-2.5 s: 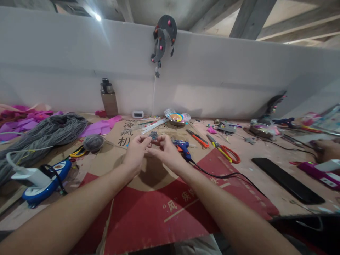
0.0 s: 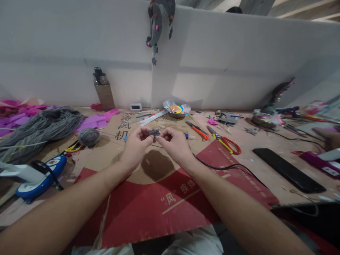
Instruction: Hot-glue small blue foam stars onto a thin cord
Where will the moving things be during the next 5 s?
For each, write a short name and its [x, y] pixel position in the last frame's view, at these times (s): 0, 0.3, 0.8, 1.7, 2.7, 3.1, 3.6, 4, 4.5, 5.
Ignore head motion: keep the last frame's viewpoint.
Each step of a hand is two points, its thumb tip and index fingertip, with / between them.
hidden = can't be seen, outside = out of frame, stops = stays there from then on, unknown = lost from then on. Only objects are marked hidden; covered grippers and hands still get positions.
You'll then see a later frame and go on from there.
left hand: [155, 137]/[152, 133] [156, 137]/[154, 133] [158, 139]/[155, 134] [157, 137]/[153, 133] [159, 136]/[160, 134] [158, 139]/[157, 142] [160, 139]/[159, 141] [157, 141]/[155, 143] [161, 139]/[159, 141] [157, 141]/[155, 141]

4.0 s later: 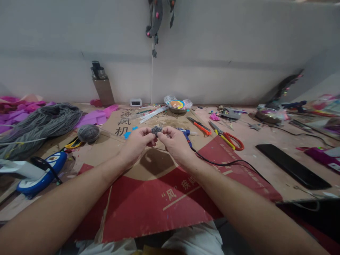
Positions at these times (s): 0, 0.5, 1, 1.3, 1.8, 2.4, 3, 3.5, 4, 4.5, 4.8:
left hand: [157, 137]/[155, 139] [161, 135]/[160, 137] [158, 137]/[156, 137] [157, 132]/[156, 136] [158, 133]/[157, 140] [157, 130]/[156, 137] [160, 133]/[158, 138] [153, 128]/[148, 129] [157, 133]/[156, 132] [157, 133]/[153, 133] [156, 133]/[152, 133]

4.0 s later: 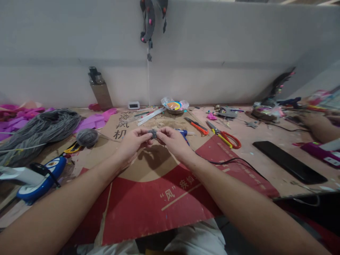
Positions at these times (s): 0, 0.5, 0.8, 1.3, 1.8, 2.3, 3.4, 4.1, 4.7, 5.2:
gray yarn-wrapped star: [153, 133] [153, 133] [152, 133] [154, 133] [145, 129] [140, 128] [139, 127] [137, 122] [133, 118] [132, 117]
scissors with red and yellow handles: [225, 136] [225, 136] [225, 136] [225, 136] [225, 136] [225, 136] [233, 129] [159, 141] [162, 143] [161, 142]
left hand: [154, 134]/[153, 134] [154, 135]/[150, 135] [153, 135]/[149, 135] [152, 131]/[152, 135] [148, 130]/[145, 131] [143, 131]/[139, 129] [139, 129]/[137, 127] [135, 123]/[133, 124] [132, 118]/[129, 120] [131, 117]/[128, 119]
right hand: [157, 133]/[158, 136] [155, 136]/[159, 138] [155, 135]/[158, 139] [156, 137]/[159, 140] [154, 137]/[156, 144] [182, 114]/[179, 117] [237, 132]/[235, 128] [159, 146]/[151, 133] [163, 147]/[159, 141] [161, 148]/[158, 140]

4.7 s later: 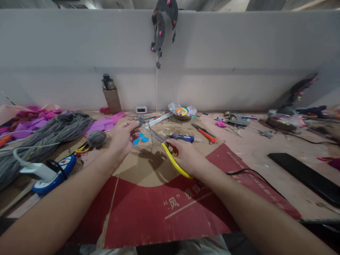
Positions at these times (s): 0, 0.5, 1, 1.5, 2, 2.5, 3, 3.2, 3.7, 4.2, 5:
gray yarn-wrapped star: [141, 122] [140, 120] [138, 119] [142, 124] [145, 126] [145, 128] [145, 128] [145, 129] [145, 128] [137, 120] [165, 140]
scissors with red and yellow handles: [167, 148] [167, 147] [166, 150] [168, 146] [168, 146] [168, 148] [167, 148] [167, 148] [167, 147] [159, 167] [169, 168]
left hand: [139, 122]/[136, 123] [139, 121]/[136, 122] [138, 119]/[134, 121] [141, 123]/[138, 124] [143, 125]/[141, 126] [143, 127]/[143, 127] [143, 127]/[143, 127] [143, 127]/[144, 128] [142, 127]/[142, 127] [137, 123]/[134, 121] [165, 142]/[161, 140]
right hand: [168, 152]/[165, 145] [167, 153]/[164, 144] [165, 154]/[162, 144] [172, 150]/[166, 136] [173, 148]/[166, 135] [172, 149]/[166, 137] [171, 151]/[165, 139] [171, 151]/[165, 139] [170, 150]/[165, 142] [166, 172]/[159, 163] [166, 143]/[169, 146]

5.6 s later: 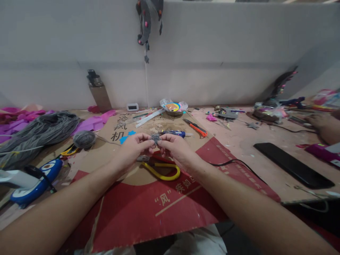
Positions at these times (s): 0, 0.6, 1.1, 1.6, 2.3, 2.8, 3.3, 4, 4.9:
gray yarn-wrapped star: [156, 140] [156, 140] [154, 140] [155, 141] [153, 143] [154, 142] [144, 130] [156, 138] [161, 133]
left hand: [156, 142]/[152, 142] [156, 143]/[151, 144] [155, 145]/[152, 147] [156, 145]/[151, 147] [156, 144]/[151, 144] [156, 142]/[152, 142] [144, 137]/[144, 131] [152, 138]/[153, 136] [112, 116]/[114, 121]
right hand: [156, 143]/[160, 143] [156, 143]/[160, 144] [154, 144]/[159, 145] [157, 139]/[161, 143] [161, 142]/[158, 143] [166, 138]/[166, 140] [168, 132]/[171, 139] [157, 141]/[161, 145] [163, 134]/[165, 141]

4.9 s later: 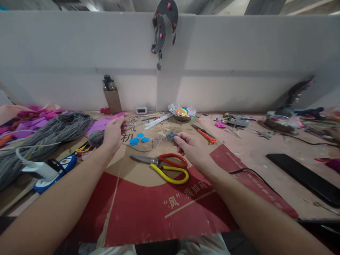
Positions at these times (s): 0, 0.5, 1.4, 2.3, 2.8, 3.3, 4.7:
gray yarn-wrapped star: [171, 136] [166, 142] [163, 144] [163, 147] [162, 152] [161, 153] [136, 137]
blue foam star: [134, 142] [133, 137] [135, 142] [132, 134] [130, 131] hidden hidden
blue foam star: [145, 140] [145, 140] [145, 140] [142, 136] [140, 135] [141, 135] hidden
left hand: [125, 117]/[126, 122] [139, 142]/[137, 139] [140, 138]/[140, 135] [144, 140]/[145, 137] [136, 131]/[136, 129] [141, 136]/[145, 133] [126, 132]/[130, 129]
right hand: [174, 137]/[175, 144] [170, 142]/[172, 149] [166, 145]/[169, 152] [166, 146]/[167, 152] [166, 150]/[167, 156] [164, 152]/[165, 158] [137, 133]/[140, 136]

